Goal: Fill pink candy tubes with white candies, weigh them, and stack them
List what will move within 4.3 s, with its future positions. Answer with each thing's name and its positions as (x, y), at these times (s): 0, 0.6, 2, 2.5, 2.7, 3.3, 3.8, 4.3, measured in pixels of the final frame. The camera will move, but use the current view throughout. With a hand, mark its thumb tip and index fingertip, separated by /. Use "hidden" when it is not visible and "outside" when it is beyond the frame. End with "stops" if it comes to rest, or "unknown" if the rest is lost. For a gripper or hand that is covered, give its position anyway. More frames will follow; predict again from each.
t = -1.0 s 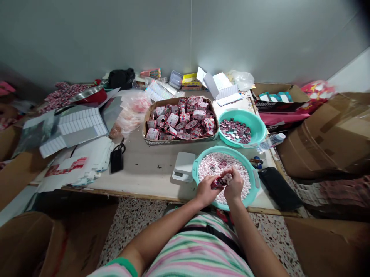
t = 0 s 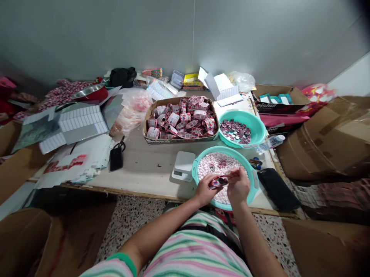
pink patterned candy tube: (219, 182) (210, 175) (212, 173) (213, 176) (214, 179) (221, 185) (219, 187) (218, 187)
left hand: (223, 188)/(220, 176) (214, 182)/(212, 172) (215, 180)/(212, 169) (215, 183)/(213, 172) (216, 185)/(216, 174) (219, 193)/(221, 182) stops
right hand: (243, 168)/(235, 173) (234, 184)/(232, 190) (215, 182)/(218, 185) (232, 171)/(231, 179) (237, 170)/(237, 174) (233, 170)/(231, 175) (232, 168)/(229, 178) (232, 168)/(229, 177)

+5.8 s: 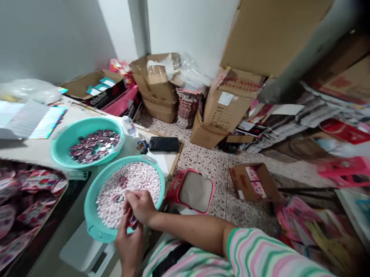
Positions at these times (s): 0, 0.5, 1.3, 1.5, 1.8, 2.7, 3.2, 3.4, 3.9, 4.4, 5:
pink patterned candy tube: (132, 220) (114, 240) outside outside outside outside outside outside outside outside outside
left hand: (138, 219)/(130, 208) (121, 247)/(111, 233) outside/(87, 276) outside outside outside outside outside outside outside outside
right hand: (127, 190)/(124, 208) (163, 193)/(163, 200) (148, 218)/(150, 216) (148, 218)/(151, 215) (148, 219)/(152, 215) (116, 272)/(111, 258) (116, 275)/(107, 257) outside/(107, 256) (123, 269)/(111, 255) outside/(121, 271) outside

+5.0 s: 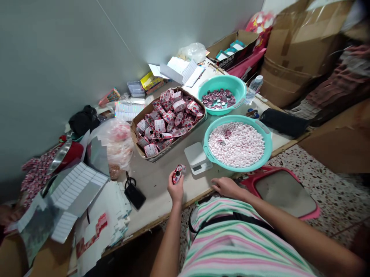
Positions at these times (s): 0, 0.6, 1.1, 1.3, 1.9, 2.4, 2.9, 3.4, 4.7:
pink patterned candy tube: (178, 173) (185, 167) (190, 156) (192, 155) (219, 150) (235, 153) (233, 152) (228, 150) (194, 151)
left hand: (183, 175)/(176, 171) (189, 169)/(182, 164) (196, 157)/(188, 153) (198, 154)/(190, 151) (223, 153)/(220, 143) (233, 158)/(237, 146) (236, 155)/(234, 146) (232, 154)/(228, 143) (195, 155)/(193, 147)
right hand: (214, 186)/(213, 185) (221, 177)/(217, 177) (222, 157)/(224, 154) (223, 156)/(225, 158) (245, 129)/(246, 135) (253, 127)/(246, 135) (250, 126)/(238, 137) (258, 119)/(246, 130) (262, 134)/(255, 143)

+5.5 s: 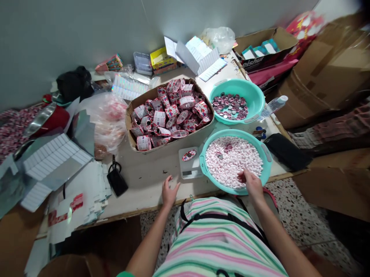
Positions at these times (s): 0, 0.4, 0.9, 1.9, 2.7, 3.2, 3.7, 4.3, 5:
pink patterned candy tube: (189, 155) (189, 155) (189, 156) (210, 157) (185, 156) (188, 156) stops
left hand: (178, 183)/(171, 176) (177, 181)/(172, 175) (191, 161)/(183, 152) (209, 161)/(209, 152) (187, 160)/(184, 153) (187, 164)/(178, 154) (177, 178)/(170, 172) (179, 177)/(172, 171) (187, 161)/(187, 154)
right hand: (245, 169)/(239, 175) (244, 169)/(240, 175) (242, 167)/(239, 173) (251, 171)/(244, 177) (246, 175)/(240, 181) (244, 176)/(239, 182) (243, 177)/(239, 184) stops

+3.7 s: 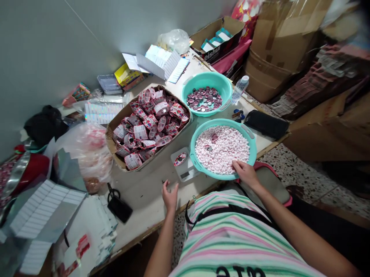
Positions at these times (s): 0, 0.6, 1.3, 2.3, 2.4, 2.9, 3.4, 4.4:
pink patterned candy tube: (180, 159) (180, 159) (179, 162) (200, 151) (198, 152) (197, 151) (195, 150) (172, 157)
left hand: (177, 184)/(168, 181) (177, 183)/(170, 179) (180, 164)/(177, 158) (196, 156)/(199, 148) (196, 156)/(199, 148) (195, 154)/(197, 145) (194, 153)/(197, 146) (178, 158)/(170, 154)

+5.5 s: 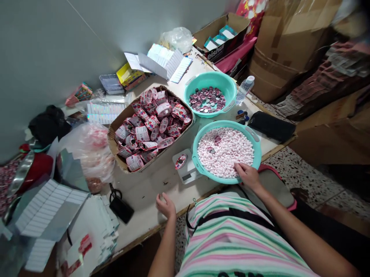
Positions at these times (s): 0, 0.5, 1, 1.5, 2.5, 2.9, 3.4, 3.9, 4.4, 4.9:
pink patterned candy tube: (180, 162) (180, 162) (180, 162) (180, 162) (180, 162) (180, 162) (180, 162) (186, 168) (197, 190) (207, 205)
small round tube cap: (211, 150) (211, 150) (211, 150) (209, 150) (196, 159) (183, 162) (180, 162) (181, 169) (192, 191) hidden
left hand: (164, 193)/(160, 193) (171, 195)/(163, 196) (172, 196)/(162, 197) (171, 199)/(163, 197) (167, 190)/(162, 188) (172, 189)/(170, 186) (179, 183)/(171, 177) (186, 173)/(182, 168) (198, 198)/(193, 187) (204, 226)/(202, 210)
right hand: (236, 165)/(236, 173) (231, 165)/(231, 171) (219, 153)/(218, 152) (208, 151)/(207, 151) (194, 162)/(196, 161) (182, 164)/(182, 164) (179, 163)/(179, 161) (182, 170)/(181, 168) (195, 196)/(191, 196) (203, 222)/(198, 194)

